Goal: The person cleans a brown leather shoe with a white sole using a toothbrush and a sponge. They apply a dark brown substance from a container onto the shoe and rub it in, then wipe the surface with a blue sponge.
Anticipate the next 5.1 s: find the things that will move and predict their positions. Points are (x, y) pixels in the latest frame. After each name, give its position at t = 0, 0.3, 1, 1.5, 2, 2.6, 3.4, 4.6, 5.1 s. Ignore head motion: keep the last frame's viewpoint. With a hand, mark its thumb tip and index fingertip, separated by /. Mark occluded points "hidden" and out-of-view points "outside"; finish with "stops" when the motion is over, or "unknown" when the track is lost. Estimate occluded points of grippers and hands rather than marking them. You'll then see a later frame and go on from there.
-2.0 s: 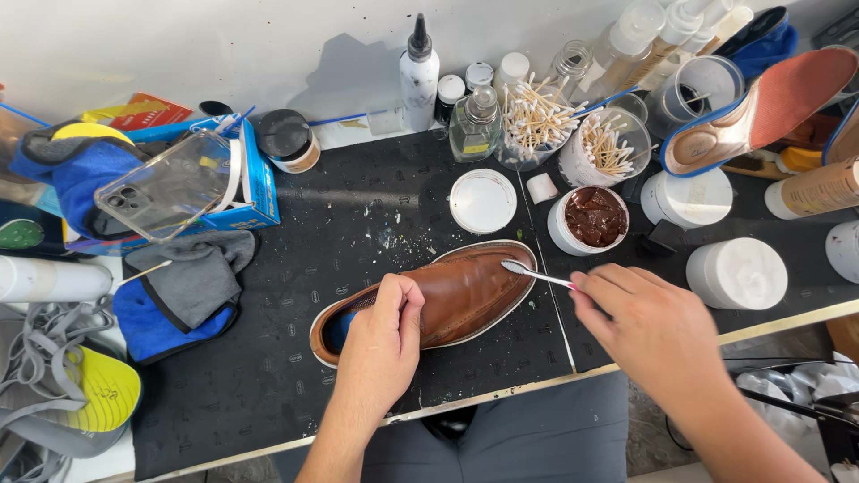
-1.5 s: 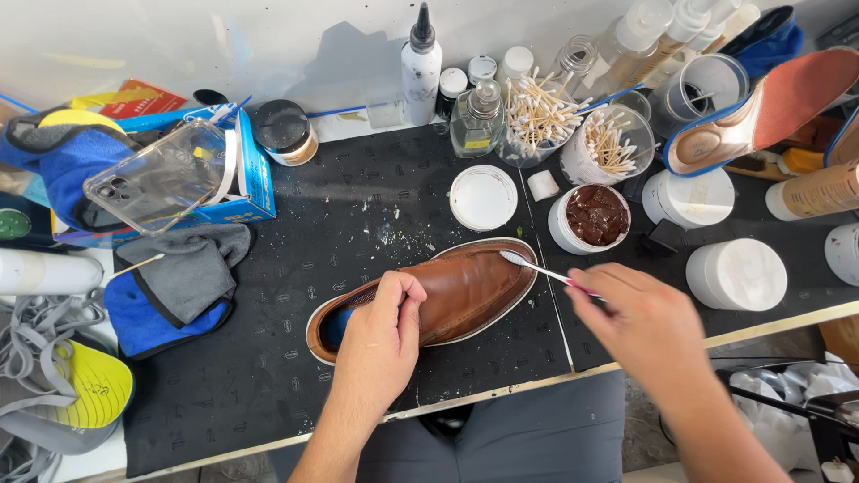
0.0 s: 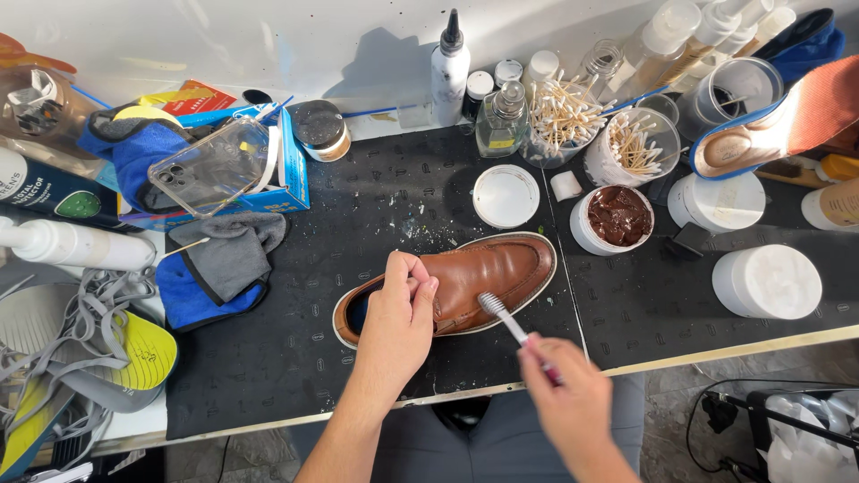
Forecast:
brown leather shoe with white sole: (448, 290) (445, 283) (448, 280) (451, 283) (452, 282) (454, 310) (455, 310) (448, 302) (438, 276)
pink and white toothbrush: (521, 337) (534, 323) (500, 329) (546, 317) (546, 288) (563, 313) (555, 341) (667, 252) (662, 252)
left hand: (431, 277)/(420, 280) (430, 277)/(419, 282) (432, 275)/(419, 278) (433, 277)/(422, 280) (435, 279)/(426, 280) (439, 293)/(434, 282) (440, 293)/(430, 286) (393, 293)/(395, 280) (412, 334)/(392, 311)
right hand: (524, 354)/(529, 344) (526, 343)/(529, 329) (509, 344)/(514, 331) (548, 330)/(555, 320) (543, 313)/(548, 305) (578, 327)/(578, 315) (574, 347)/(574, 334) (671, 269)/(682, 259) (667, 264)/(677, 255)

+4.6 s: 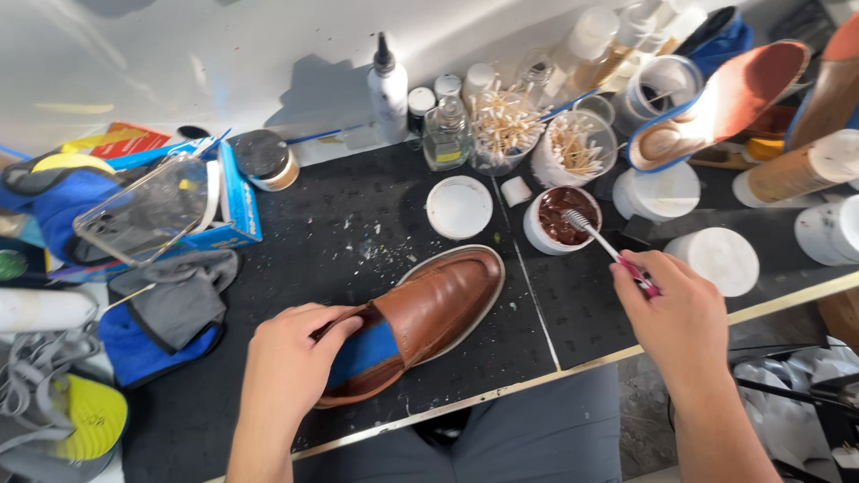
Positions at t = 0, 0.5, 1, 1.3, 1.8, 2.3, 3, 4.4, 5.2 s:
brown leather shoe with white sole: (409, 323) (394, 300) (403, 309) (403, 307) (405, 306) (402, 304) (405, 305) (405, 305) (408, 313)
pink and white toothbrush: (612, 252) (607, 253) (478, 337) (472, 334) (498, 301) (492, 297) (462, 333) (539, 313) (575, 311)
left hand: (352, 320)/(354, 307) (373, 360)/(350, 340) (389, 374)/(358, 311) (390, 375)/(359, 310) (390, 377)/(359, 311) (388, 375)/(356, 310) (390, 373)/(358, 311) (387, 378)/(360, 313) (401, 363)/(415, 336)
right hand: (617, 268)/(626, 257) (615, 263)/(623, 253) (498, 344)/(501, 323) (495, 338)/(499, 323) (501, 324)/(506, 312) (493, 323)/(498, 314) (487, 335)/(491, 330) (541, 327)/(547, 313) (451, 347)/(437, 307)

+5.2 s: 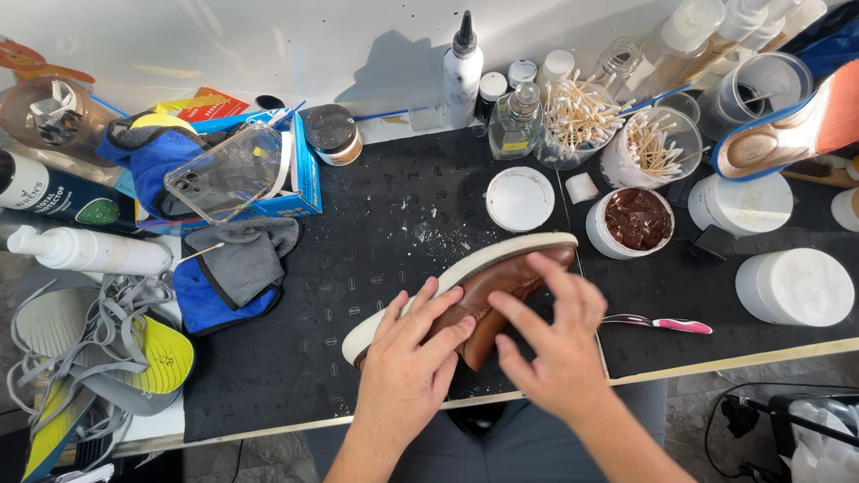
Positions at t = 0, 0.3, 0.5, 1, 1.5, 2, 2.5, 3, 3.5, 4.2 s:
brown leather shoe with white sole: (464, 298) (465, 299) (467, 299) (468, 295) (475, 296) (480, 311) stops
left hand: (453, 348)/(471, 322) (458, 348)/(472, 325) (458, 350)/(475, 327) (458, 348)/(476, 324) (460, 349)/(480, 324) (476, 368)/(492, 338) stops
right hand: (504, 337)/(496, 296) (527, 322)/(510, 292) (532, 318)/(509, 293) (515, 339)/(517, 285) (527, 326)/(538, 274) (514, 327)/(525, 296) (511, 330)/(522, 290) (562, 309)/(564, 272) (571, 319)/(601, 270) (563, 294)/(561, 274)

